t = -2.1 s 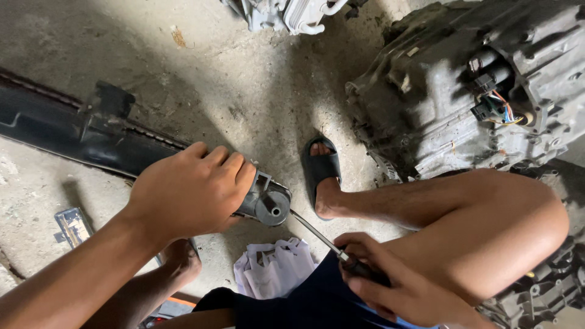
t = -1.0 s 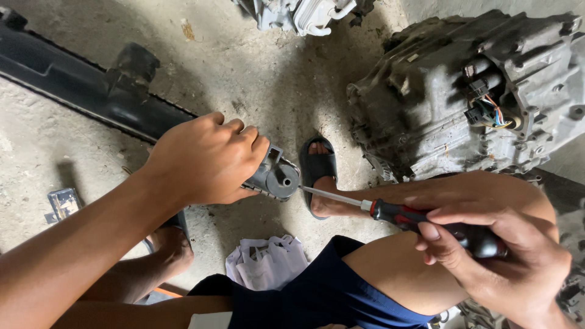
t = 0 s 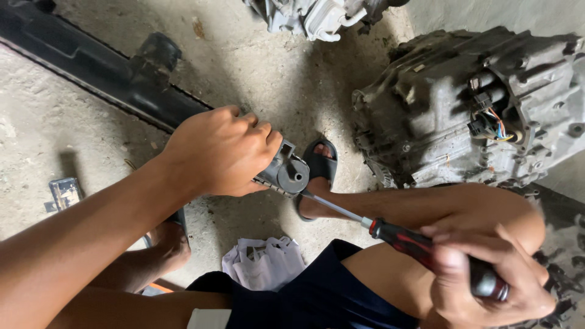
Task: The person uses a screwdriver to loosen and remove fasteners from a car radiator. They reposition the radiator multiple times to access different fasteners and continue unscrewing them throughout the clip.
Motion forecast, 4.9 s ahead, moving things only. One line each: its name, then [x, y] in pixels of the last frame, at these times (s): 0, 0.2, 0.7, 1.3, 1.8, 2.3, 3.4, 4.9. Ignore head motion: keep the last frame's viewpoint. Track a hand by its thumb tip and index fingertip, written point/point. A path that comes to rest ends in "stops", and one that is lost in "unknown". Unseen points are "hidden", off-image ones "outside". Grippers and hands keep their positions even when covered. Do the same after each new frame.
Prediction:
car radiator with black plastic tank: [137, 91] [138, 89] [144, 85] [139, 88] [136, 86] [139, 90] [131, 93] [126, 96]
screwdriver with red and black handle: [398, 238] [396, 226] [384, 200] [395, 193] [402, 187] [396, 188] [352, 186] [315, 173]
left hand: [261, 191]/[270, 132] [267, 191]/[272, 130] [265, 175]/[257, 133] [271, 187]/[256, 136] [287, 200]/[263, 124] [297, 206]/[245, 142] [276, 201]/[258, 142] [286, 180]/[257, 146]
right hand: [447, 249]/[447, 244] [563, 278]/[467, 280] [549, 209]/[482, 243] [545, 181]/[486, 209] [507, 180]/[476, 207] [518, 176]/[477, 201] [477, 141]/[409, 180] [325, 147]/[305, 155]

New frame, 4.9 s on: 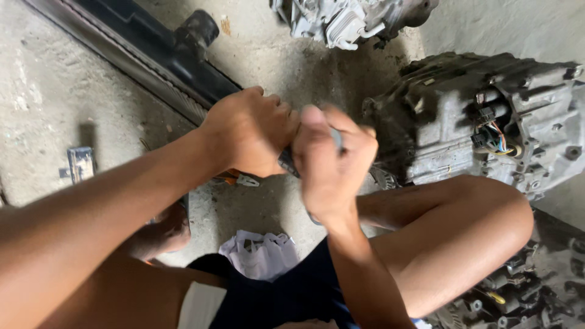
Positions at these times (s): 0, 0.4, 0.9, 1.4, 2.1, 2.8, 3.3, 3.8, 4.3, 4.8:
car radiator with black plastic tank: [165, 66] [164, 62] [165, 63] [165, 63] [163, 60] [161, 60] [139, 60] [133, 64] [121, 43] [114, 25]
screwdriver with red and black handle: [333, 142] [410, 191] [382, 196] [360, 188] [392, 177] [388, 194] [374, 220] [331, 209] [353, 193] [384, 157]
left hand: [297, 164]/[274, 129] [290, 171]/[270, 122] [288, 167]/[266, 127] [293, 166]/[270, 127] [289, 173]/[279, 112] [287, 170]/[266, 123] [271, 161]/[271, 144] [274, 168]/[267, 158] [277, 158]/[276, 142] [282, 164]/[275, 120]
right hand: [345, 117]/[325, 125] [553, 212]/[496, 227] [517, 225]/[458, 236] [408, 194]/[369, 221] [517, 176]/[463, 194] [512, 223]/[466, 230] [465, 220]/[438, 233] [442, 227]/[421, 243] [429, 219]/[403, 240] [408, 122]/[378, 162]

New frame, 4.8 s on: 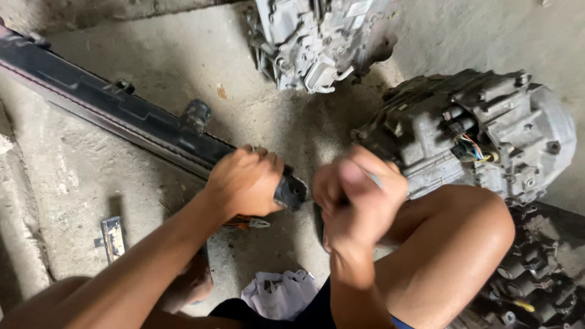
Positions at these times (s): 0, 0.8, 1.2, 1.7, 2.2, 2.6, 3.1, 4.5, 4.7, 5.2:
car radiator with black plastic tank: [133, 121] [128, 127] [125, 125] [123, 115] [111, 103] [109, 107] [122, 112] [127, 112] [132, 109] [121, 113]
screwdriver with red and black handle: [346, 190] [366, 233] [368, 236] [402, 217] [351, 210] [338, 211] [333, 189] [347, 192] [339, 188] [333, 170]
left hand: [282, 204]/[269, 167] [280, 209]/[263, 169] [282, 211]/[264, 167] [283, 202]/[263, 163] [277, 196]/[251, 155] [275, 196]/[252, 162] [278, 191]/[260, 163] [271, 203]/[263, 169] [275, 199]/[272, 164] [279, 197]/[262, 162]
right hand: [354, 161]/[344, 194] [411, 238]/[387, 228] [414, 237]/[394, 242] [521, 231]/[473, 250] [451, 222]/[418, 247] [419, 207]/[379, 234] [311, 173]/[312, 200] [418, 197]/[387, 225] [381, 192]/[350, 211] [342, 130]/[320, 166]

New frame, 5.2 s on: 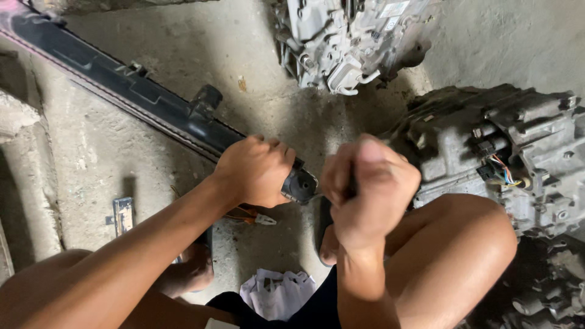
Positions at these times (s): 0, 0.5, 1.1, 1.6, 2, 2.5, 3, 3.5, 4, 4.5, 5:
car radiator with black plastic tank: [142, 101] [139, 105] [146, 105] [150, 103] [152, 104] [151, 103] [152, 106] [150, 105] [151, 108] [114, 93] [106, 96]
screwdriver with red and black handle: [349, 185] [377, 205] [374, 214] [375, 213] [368, 217] [393, 235] [358, 229] [363, 222] [365, 216] [490, 243] [438, 261]
left hand: [289, 199]/[275, 162] [287, 204]/[278, 161] [291, 200]/[277, 159] [291, 200]/[277, 162] [290, 199]/[276, 162] [288, 200]/[279, 162] [292, 202]/[273, 163] [289, 201]/[277, 163] [274, 187]/[274, 161] [245, 144]/[249, 120] [244, 142]/[251, 131]
right hand: [364, 144]/[335, 178] [471, 198]/[431, 224] [475, 227]/[435, 246] [481, 228]/[444, 252] [494, 238]/[440, 252] [509, 275]/[466, 288] [456, 263]/[409, 268] [460, 251]/[422, 256] [471, 227]/[422, 238] outside outside/[536, 316]

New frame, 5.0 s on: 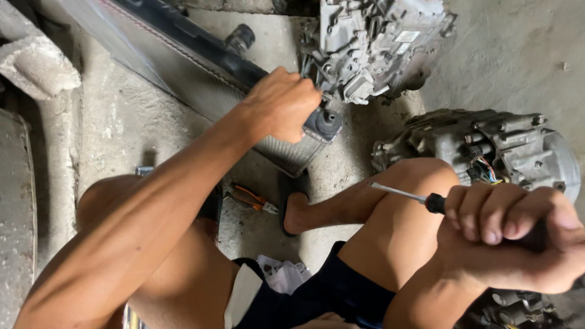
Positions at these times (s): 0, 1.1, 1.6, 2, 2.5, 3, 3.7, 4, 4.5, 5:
car radiator with black plastic tank: [183, 62] [210, 67] [222, 74] [222, 77] [225, 65] [213, 69] [212, 71] [214, 71] stops
screwdriver with red and black handle: [441, 205] [403, 170] [402, 163] [398, 136] [354, 135] [405, 168] [403, 166] stops
left hand: [281, 119]/[288, 112] [299, 145]/[308, 125] [307, 156]/[309, 128] [305, 155]/[306, 131] [312, 145]/[314, 120] [307, 157]/[310, 121] [304, 159]/[306, 125] stops
right hand: [576, 221]/[510, 236] [496, 187]/[460, 191] [487, 177]/[457, 192] [430, 140]/[411, 168] [347, 125]/[349, 139] [489, 174]/[458, 190] [484, 180]/[455, 187] [485, 178]/[455, 185] [492, 169]/[452, 184] [485, 177]/[449, 189]

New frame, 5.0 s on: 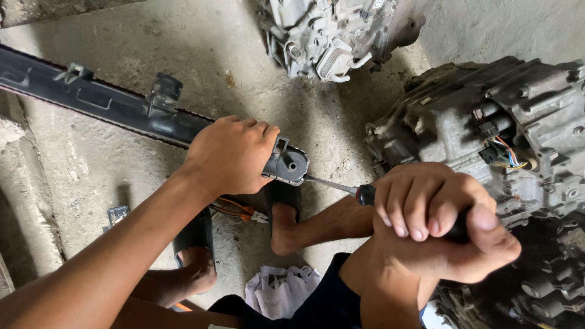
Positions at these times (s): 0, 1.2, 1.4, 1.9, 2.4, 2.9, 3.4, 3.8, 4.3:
car radiator with black plastic tank: [123, 106] [129, 113] [130, 116] [131, 117] [138, 95] [123, 89] [114, 94] [110, 96] [124, 97]
screwdriver with red and black handle: [370, 196] [381, 161] [373, 152] [355, 149] [381, 160] [396, 151] [357, 180] [272, 175] [259, 131]
left hand: [270, 177]/[263, 141] [266, 181]/[262, 142] [265, 186]/[262, 145] [262, 183]/[258, 147] [272, 155]/[266, 120] [273, 154]/[269, 111] [272, 154]/[270, 102] [290, 157]/[262, 120] [291, 152]/[271, 108]
right hand: [492, 215]/[440, 231] [498, 141]/[459, 175] [479, 113]/[439, 149] [392, 105]/[352, 153] [423, 158]/[366, 167] [532, 135]/[447, 159] [420, 164]/[371, 154] [272, 173]/[280, 172] [272, 92]/[280, 125]

